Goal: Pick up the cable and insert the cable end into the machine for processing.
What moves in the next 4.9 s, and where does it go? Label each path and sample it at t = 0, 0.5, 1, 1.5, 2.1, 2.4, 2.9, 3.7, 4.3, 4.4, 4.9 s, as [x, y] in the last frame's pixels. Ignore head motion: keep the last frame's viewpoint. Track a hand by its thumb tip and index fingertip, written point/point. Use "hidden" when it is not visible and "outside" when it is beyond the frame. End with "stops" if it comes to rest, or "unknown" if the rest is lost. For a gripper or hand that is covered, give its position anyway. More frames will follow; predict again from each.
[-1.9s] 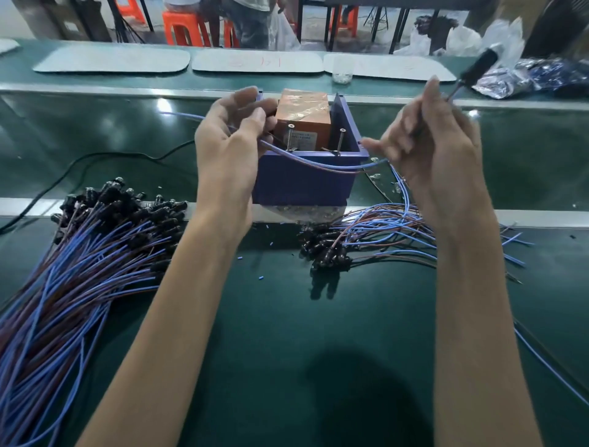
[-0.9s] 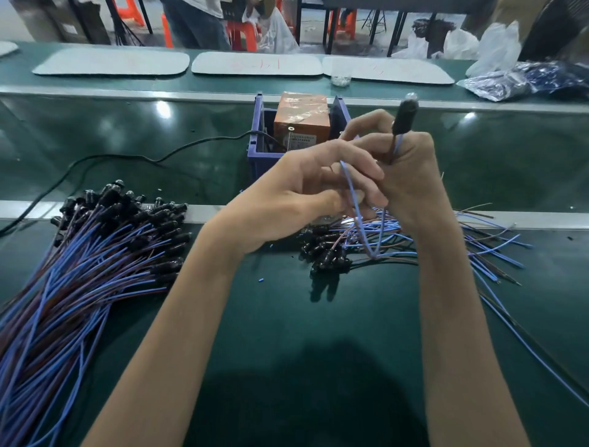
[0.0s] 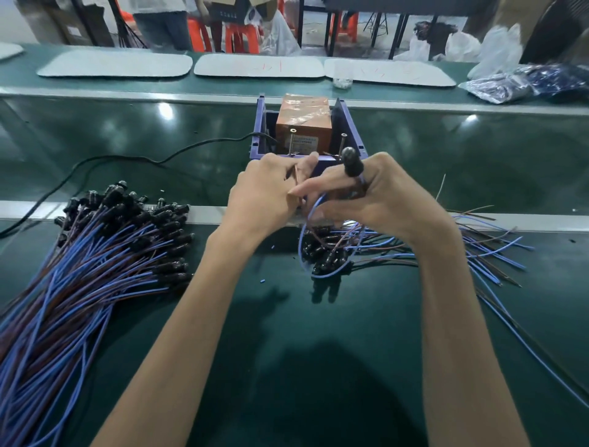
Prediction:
blue and brown cable with black bulb socket: [308, 253] [351, 186] [344, 177] [368, 181] [362, 174] [374, 191] [396, 186] [367, 215] [355, 185] stops
left hand: [316, 154]/[301, 200] [333, 152]/[329, 115] [305, 147]/[310, 130] [304, 148]/[310, 136] [303, 161]/[313, 136] [311, 200]/[317, 193] [309, 243]/[323, 233] [346, 191]/[356, 162] [299, 142]/[301, 156] [284, 147]/[293, 154] [276, 152]/[280, 136]
right hand: [308, 217]/[290, 182] [331, 160]/[327, 148] [329, 150]/[337, 139] [375, 112]/[388, 99] [374, 140]/[373, 138] [382, 116]/[387, 128] [458, 77]/[406, 117] [354, 176]/[346, 159] [389, 112]/[366, 120] [386, 114]/[366, 116] [384, 133]/[373, 127]

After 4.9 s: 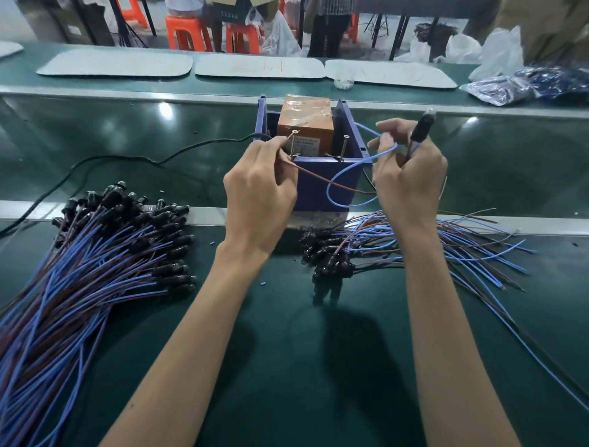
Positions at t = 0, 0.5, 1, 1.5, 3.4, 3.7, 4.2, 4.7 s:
blue and brown cable with black bulb socket: [359, 191] [354, 193] [354, 196] [357, 193] [402, 185] [380, 242] hidden hidden
left hand: [279, 153]/[282, 137] [271, 149]/[274, 133] [272, 154]/[277, 143] [281, 157]/[289, 151] [204, 269]/[204, 244] [197, 259]/[199, 237] [198, 243]/[198, 232] [344, 166]/[341, 150]
right hand: [388, 135]/[376, 129] [372, 141]/[362, 141] [373, 164]/[362, 155] [378, 164]/[368, 153] [393, 146]/[367, 137] [354, 241]/[339, 223] [344, 241]/[339, 232] [310, 219]/[297, 209]

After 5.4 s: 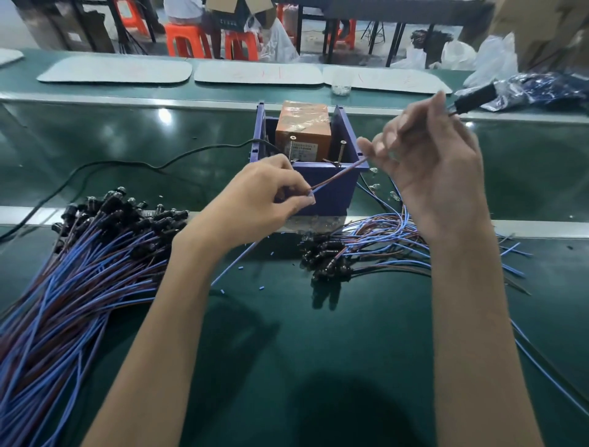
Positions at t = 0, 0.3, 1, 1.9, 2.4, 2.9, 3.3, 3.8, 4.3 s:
blue and brown cable with black bulb socket: [345, 171] [345, 169] [348, 242] [373, 195] [383, 182] [380, 184] [378, 185] stops
left hand: [309, 200]/[311, 201] [301, 211]/[296, 213] [315, 184]/[317, 171] [287, 141]/[282, 133] [276, 120]/[278, 111] [263, 128]/[269, 127] [265, 128]/[270, 134] [254, 124]/[269, 145] [252, 122]/[271, 153]
right hand: [422, 103]/[394, 132] [439, 85]/[412, 117] [336, 180]/[331, 153] [374, 123]/[383, 119] [416, 93]/[415, 96] [412, 96]/[390, 104] [431, 119]/[405, 132] [424, 134]/[393, 149] [425, 131]/[395, 151]

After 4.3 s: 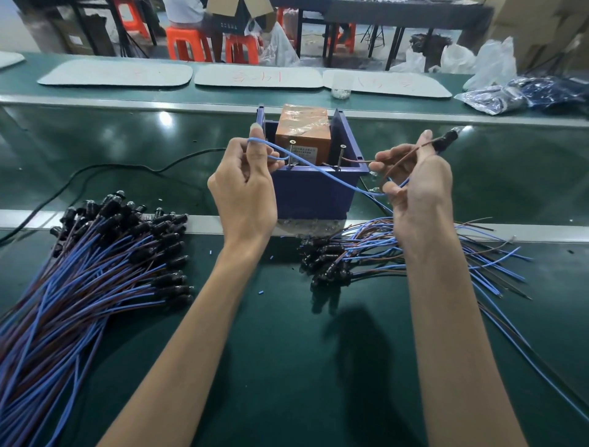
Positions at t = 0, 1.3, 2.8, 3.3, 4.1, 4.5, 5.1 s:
blue and brown cable with black bulb socket: [375, 194] [375, 192] [372, 194] [376, 222] [380, 258] hidden hidden
left hand: [251, 127]/[271, 157] [243, 126]/[261, 145] [246, 127]/[265, 149] [313, 270]/[318, 242] [190, 280]/[194, 254] [182, 278]/[193, 262] [236, 217]/[243, 206]

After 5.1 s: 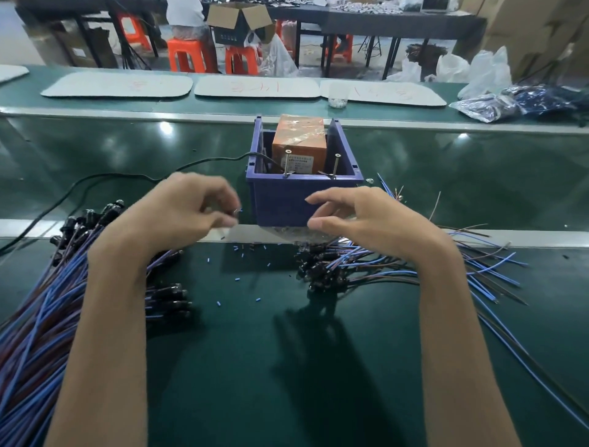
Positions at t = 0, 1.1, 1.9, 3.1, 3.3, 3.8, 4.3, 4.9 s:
blue and brown cable with black bulb socket: [161, 260] [299, 228] [345, 212] [339, 223] [340, 217] [338, 221] [358, 230] [342, 246]
left hand: [234, 225]/[241, 214] [305, 241]/[302, 222] [301, 220]/[293, 223] [315, 184]/[318, 172] [311, 172]/[317, 158] [312, 166]/[310, 161] [338, 194]/[340, 166] [302, 181]/[309, 175]
right hand: [307, 221]/[302, 201] [317, 178]/[310, 185] [368, 125]/[353, 150] [313, 187]/[309, 154] [316, 178]/[317, 138] [336, 160]/[325, 160] [326, 197]/[314, 168] [309, 202]/[306, 187]

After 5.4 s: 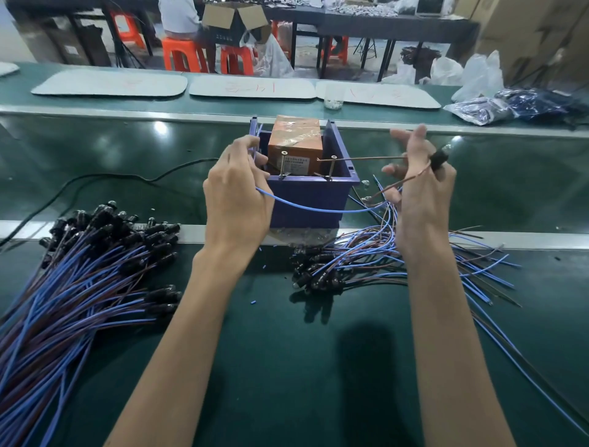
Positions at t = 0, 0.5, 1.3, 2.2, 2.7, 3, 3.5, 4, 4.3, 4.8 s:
blue and brown cable with black bulb socket: [364, 209] [367, 216] [357, 227] [350, 229] [348, 224] [350, 223] [344, 232] [344, 228] [345, 228] [352, 230]
left hand: [244, 156]/[254, 137] [245, 185]/[252, 147] [240, 161]/[252, 154] [248, 164]/[259, 160] [237, 162]/[252, 159] [237, 163]/[251, 161] [245, 163]/[258, 161] [239, 164]/[252, 161] [239, 165]/[253, 161] [233, 173]/[262, 172]
right hand: [421, 127]/[389, 135] [406, 148]/[390, 154] [382, 168]/[372, 166] [368, 174]/[353, 170] [360, 175]/[353, 178] [365, 175]/[356, 173] [359, 177]/[347, 171] [355, 175]/[356, 162] [357, 173]/[356, 163] [362, 177]/[350, 178]

